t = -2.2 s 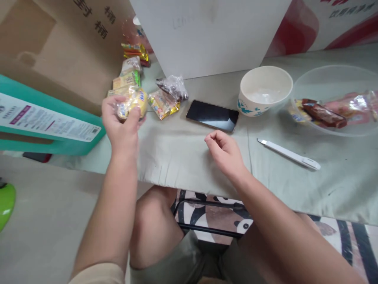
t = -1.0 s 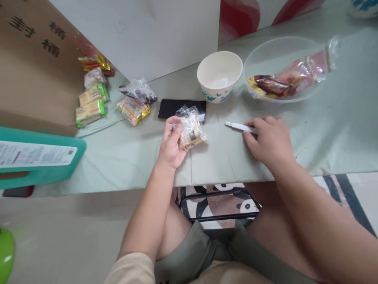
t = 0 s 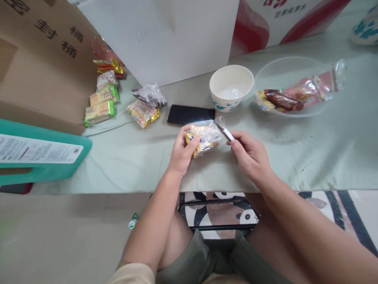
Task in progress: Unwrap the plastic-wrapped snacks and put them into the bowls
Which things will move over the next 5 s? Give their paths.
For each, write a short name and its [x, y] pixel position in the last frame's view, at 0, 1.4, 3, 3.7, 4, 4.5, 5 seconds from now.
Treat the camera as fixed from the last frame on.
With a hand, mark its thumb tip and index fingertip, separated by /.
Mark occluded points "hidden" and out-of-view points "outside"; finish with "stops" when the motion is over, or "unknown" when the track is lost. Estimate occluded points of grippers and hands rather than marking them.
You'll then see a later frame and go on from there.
yellow snack packets: [201, 139] [206, 149] [203, 149] [200, 148] [199, 148] [208, 146] [208, 148]
clear plastic wrap: [205, 136] [212, 150] [186, 135] [181, 137] [180, 137] [186, 138] [184, 138]
white utility knife: [227, 134] [253, 141] stops
left hand: [200, 137]/[196, 128] [201, 137]/[206, 140] unknown
right hand: [231, 141]/[223, 143] [227, 152]/[220, 142] [220, 151]/[208, 143] [224, 152]/[215, 154] [216, 155]/[213, 149] [221, 147]/[220, 140] [220, 147]/[219, 149]

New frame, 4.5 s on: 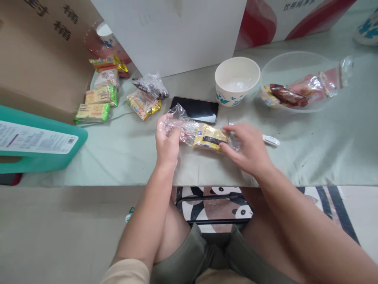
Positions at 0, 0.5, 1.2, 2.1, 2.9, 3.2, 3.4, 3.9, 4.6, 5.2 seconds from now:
yellow snack packets: [210, 139] [210, 140] [213, 142] stops
clear plastic wrap: [188, 130] [187, 130] [192, 134] [192, 135] [197, 133] [194, 134] [191, 137] [191, 144] [201, 153] [191, 148]
left hand: [183, 126]/[172, 117] [181, 119]/[172, 114] [171, 120]/[168, 122] [178, 124]/[171, 125] [189, 133]/[185, 138] [179, 128]/[174, 147] [163, 124]/[161, 148] [174, 124]/[170, 133] [198, 149]/[196, 138] [194, 135]/[184, 152]
right hand: [224, 140]/[223, 133] [223, 140]/[221, 142] [232, 136]/[230, 129] [226, 146]/[221, 139] [235, 143]/[232, 145] [232, 146]/[230, 146] [230, 149]/[226, 150] [220, 153]/[216, 139] [216, 152]/[210, 134] [215, 154]/[207, 132]

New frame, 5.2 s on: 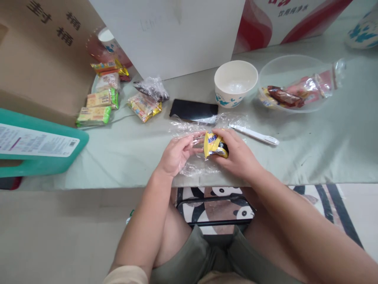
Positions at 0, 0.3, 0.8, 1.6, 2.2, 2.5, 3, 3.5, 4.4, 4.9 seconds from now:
yellow snack packets: [215, 145] [219, 141] [253, 118] [278, 78] stops
clear plastic wrap: [194, 148] [194, 147] [201, 143] [203, 140] [198, 162] [214, 142] [209, 142] [218, 133] [221, 143] [219, 141]
left hand: [196, 136]/[187, 153] [178, 126]/[176, 141] [169, 126]/[168, 136] [175, 125]/[173, 139] [155, 129]/[157, 154] [177, 127]/[176, 136] [170, 121]/[170, 130] [173, 130]/[167, 130] [171, 129]/[168, 128] [168, 127]/[167, 127]
right hand: [216, 154]/[209, 133] [216, 149]/[212, 128] [240, 128]/[257, 101] [239, 128]/[240, 111] [223, 133]/[227, 125] [243, 125]/[247, 114] [239, 125]/[238, 124] [258, 116]/[264, 116] [292, 103]/[258, 127] [285, 110]/[249, 123]

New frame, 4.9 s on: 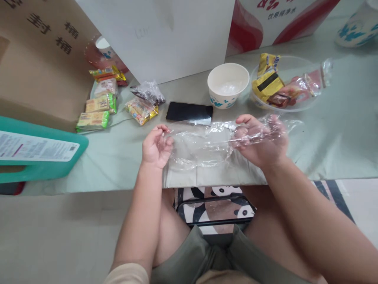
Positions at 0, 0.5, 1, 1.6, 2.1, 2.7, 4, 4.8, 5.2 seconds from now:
clear plastic wrap: [213, 142] [207, 144] [204, 151] [199, 148] [203, 151] [218, 180] [203, 145] [202, 138] [207, 140]
left hand: [164, 130]/[163, 130] [165, 131]/[160, 127] [152, 130]/[151, 132] [154, 126]/[154, 128] [164, 135]/[159, 129] [185, 144]/[182, 134] [192, 145]/[189, 143] [188, 142]/[179, 122] [191, 141]/[189, 137]
right hand: [271, 111]/[240, 124] [252, 111]/[240, 129] [241, 116]/[234, 128] [223, 132]/[226, 130] [239, 125]/[234, 130] [212, 165]/[204, 159] [219, 143]/[217, 142] [218, 140]/[223, 137] [216, 140]/[216, 138]

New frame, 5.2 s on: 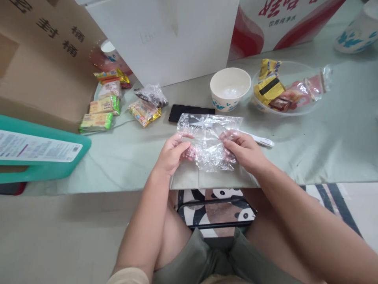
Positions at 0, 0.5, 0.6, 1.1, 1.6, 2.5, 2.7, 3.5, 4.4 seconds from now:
clear plastic wrap: [209, 142] [209, 146] [208, 148] [210, 152] [207, 147] [178, 116] [232, 66] [229, 91] hidden
left hand: [194, 143]/[192, 139] [193, 145]/[186, 143] [194, 148]/[185, 142] [207, 143]/[194, 136] [195, 135]/[199, 143] [179, 113]/[167, 121] [216, 82]/[221, 81] unknown
right hand: [218, 142]/[218, 140] [224, 141]/[227, 139] [221, 146]/[223, 136] [217, 152]/[214, 137] [214, 145]/[220, 145] [202, 157]/[198, 160] [202, 158]/[198, 162] [198, 161]/[194, 166] [150, 110]/[151, 91]

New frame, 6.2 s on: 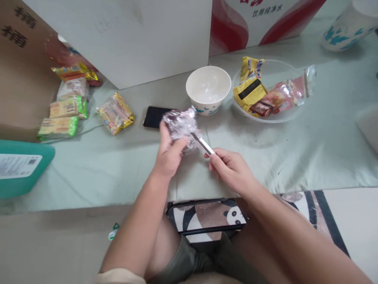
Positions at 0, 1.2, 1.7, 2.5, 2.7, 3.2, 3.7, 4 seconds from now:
white utility knife: [206, 147] [231, 146] stops
brown snack packet: [180, 126] [188, 151] [194, 156] [184, 154] [187, 165] [181, 165] [183, 163] [178, 163]
clear plastic wrap: [183, 126] [210, 155] [212, 154] [208, 152] [212, 155] [197, 148] [164, 147] [189, 140]
left hand: [183, 133]/[164, 108] [172, 147]/[171, 138] [185, 149]/[189, 147] [164, 144]/[159, 146] [165, 148]/[160, 156] [168, 154]/[165, 147] [143, 136]/[140, 138] [162, 142]/[160, 145]
right hand: [207, 156]/[206, 166] [234, 152]/[229, 154] [236, 150]/[233, 150] [232, 138]/[232, 139] [252, 127]/[253, 128] [192, 167]/[186, 163] [194, 166]/[192, 168] [187, 182]/[187, 185]

